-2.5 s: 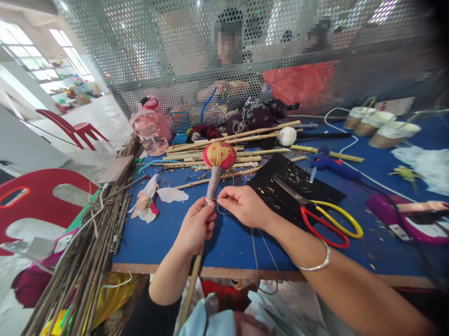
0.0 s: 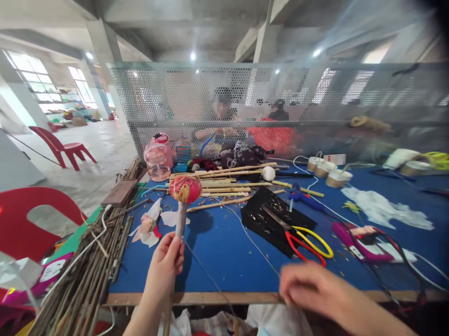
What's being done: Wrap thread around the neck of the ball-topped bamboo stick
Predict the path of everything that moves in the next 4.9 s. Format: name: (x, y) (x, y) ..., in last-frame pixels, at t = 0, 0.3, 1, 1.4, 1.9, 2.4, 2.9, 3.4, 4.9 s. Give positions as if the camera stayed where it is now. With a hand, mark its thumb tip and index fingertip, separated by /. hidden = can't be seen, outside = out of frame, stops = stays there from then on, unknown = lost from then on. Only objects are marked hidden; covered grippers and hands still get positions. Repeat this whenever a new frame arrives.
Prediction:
bamboo stick with red and yellow ball top: (178, 241) (175, 249) (172, 249) (184, 253) (213, 227) (217, 217) (214, 217) (213, 221) (211, 229)
thin grey thread: (263, 256) (249, 235) (243, 200) (273, 264) (229, 287) (233, 270) (237, 267) (250, 263) (254, 262)
left hand: (183, 234)/(180, 240) (174, 248)/(176, 250) (172, 247)/(173, 248) (188, 248)/(186, 249) (220, 226)/(216, 224) (224, 213)/(218, 215) (220, 214)/(216, 214) (220, 217)/(215, 218) (220, 221)/(214, 226)
right hand: (281, 296)/(282, 308) (206, 184)/(208, 187) (226, 96)/(226, 97) (246, 195)/(246, 192) (222, 242)/(209, 222) (226, 231)/(215, 210) (225, 234)/(213, 218) (226, 212)/(224, 218) (220, 223)/(219, 226)

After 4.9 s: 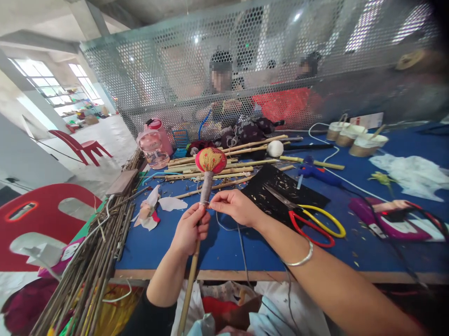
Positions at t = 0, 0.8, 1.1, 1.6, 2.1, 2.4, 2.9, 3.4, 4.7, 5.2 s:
bamboo stick with red and yellow ball top: (201, 213) (202, 215) (207, 219) (210, 208) (209, 218) (204, 208) (200, 209) (196, 211) (205, 211) (209, 221)
thin grey thread: (241, 245) (240, 246) (241, 251) (245, 251) (244, 250) (243, 249) (230, 252) (243, 250) (246, 252) (246, 253)
left hand: (208, 205)/(205, 210) (204, 206)/(208, 210) (209, 208)/(214, 216) (216, 207)/(212, 200) (214, 204)/(218, 211) (212, 206)/(208, 206) (207, 205)/(203, 204) (202, 203)/(198, 204) (213, 207)/(210, 210) (212, 210)/(217, 211)
right hand: (208, 206)/(210, 210) (209, 203)/(211, 206) (213, 204)/(209, 204) (213, 199)/(212, 196) (211, 200)/(215, 202) (209, 197)/(209, 202) (205, 213)/(208, 204) (209, 200)/(208, 209) (208, 200)/(208, 199) (212, 203)/(213, 203)

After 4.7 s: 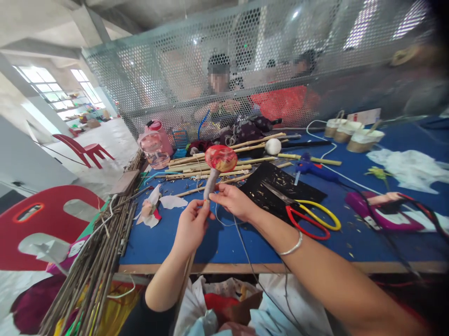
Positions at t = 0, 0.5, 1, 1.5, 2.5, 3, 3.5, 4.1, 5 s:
bamboo stick with red and yellow ball top: (204, 206) (208, 215) (204, 206) (211, 208) (207, 203) (210, 212) (212, 191) (209, 195) (214, 192)
thin grey thread: (242, 243) (242, 244) (241, 239) (243, 241) (244, 238) (246, 239) (248, 228) (242, 220) (246, 225)
left hand: (212, 202)/(209, 205) (211, 205)/(215, 207) (211, 202)/(209, 199) (220, 205)/(213, 200) (215, 198)/(210, 196) (217, 200)/(220, 203) (224, 181)/(221, 183) (218, 183)/(218, 186) (220, 183)/(222, 189)
right hand: (207, 195)/(207, 195) (210, 198)/(212, 199) (211, 193)/(208, 192) (210, 195)/(216, 196) (212, 194)/(210, 191) (212, 194)/(213, 194) (220, 182)/(222, 175) (217, 189)/(219, 189) (220, 180)/(220, 179)

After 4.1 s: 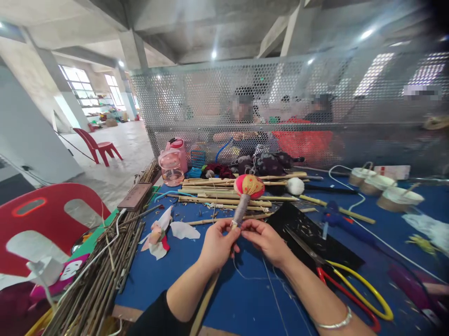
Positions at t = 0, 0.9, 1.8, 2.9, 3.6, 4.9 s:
bamboo stick with red and yellow ball top: (230, 236) (240, 238) (234, 237) (231, 233) (229, 233) (233, 235)
thin grey thread: (270, 282) (279, 294) (276, 287) (278, 292) stops
left hand: (243, 226)/(240, 226) (252, 232)/(248, 235) (247, 231)/(237, 221) (243, 228)/(236, 224) (241, 229)/(235, 223) (243, 229)/(236, 229)
right hand: (241, 232)/(241, 230) (249, 226)/(245, 221) (246, 226)/(248, 229) (245, 226)/(247, 229) (246, 230)/(241, 229) (245, 225)/(249, 228)

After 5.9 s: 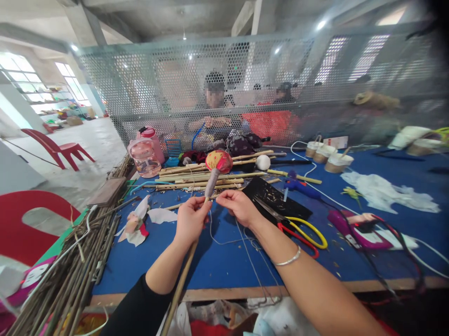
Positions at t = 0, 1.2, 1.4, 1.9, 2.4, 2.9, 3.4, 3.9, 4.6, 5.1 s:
bamboo stick with red and yellow ball top: (204, 208) (208, 210) (210, 218) (208, 215) (211, 215) (206, 218) (211, 219) (205, 217) (201, 215) (206, 224)
left hand: (213, 200)/(207, 200) (218, 204)/(210, 209) (216, 202)/(215, 208) (220, 206)/(213, 204) (222, 206)/(218, 207) (216, 202)/(214, 203) (220, 206)/(218, 205) (215, 203)/(212, 201) (212, 200)/(207, 197) (217, 206)/(218, 204)
right hand: (216, 198)/(219, 203) (213, 200)/(212, 201) (215, 200)/(213, 201) (213, 202)/(213, 200) (213, 202)/(217, 201) (215, 199)/(219, 200) (212, 201)/(216, 201) (215, 201)/(213, 201) (214, 199)/(214, 199) (218, 199)/(214, 193)

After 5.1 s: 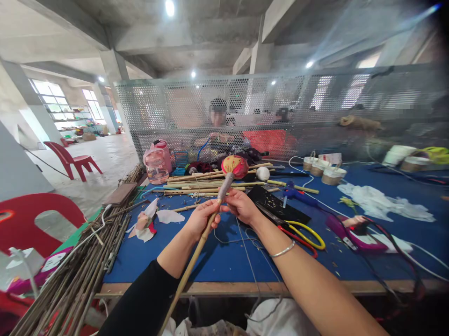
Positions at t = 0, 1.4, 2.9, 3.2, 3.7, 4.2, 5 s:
thin grey thread: (244, 243) (244, 245) (242, 247) (243, 248) (242, 247) (242, 249) (243, 253)
left hand: (222, 202)/(222, 203) (220, 200)/(218, 204) (217, 201)/(217, 205) (216, 201)/(214, 205) (218, 200)/(215, 192) (229, 208)/(217, 205) (215, 210)/(222, 218)
right hand: (223, 198)/(219, 194) (218, 199)/(219, 201) (220, 200)/(218, 202) (218, 202)/(217, 204) (219, 201)/(217, 199) (220, 205)/(216, 202) (219, 205)/(218, 206)

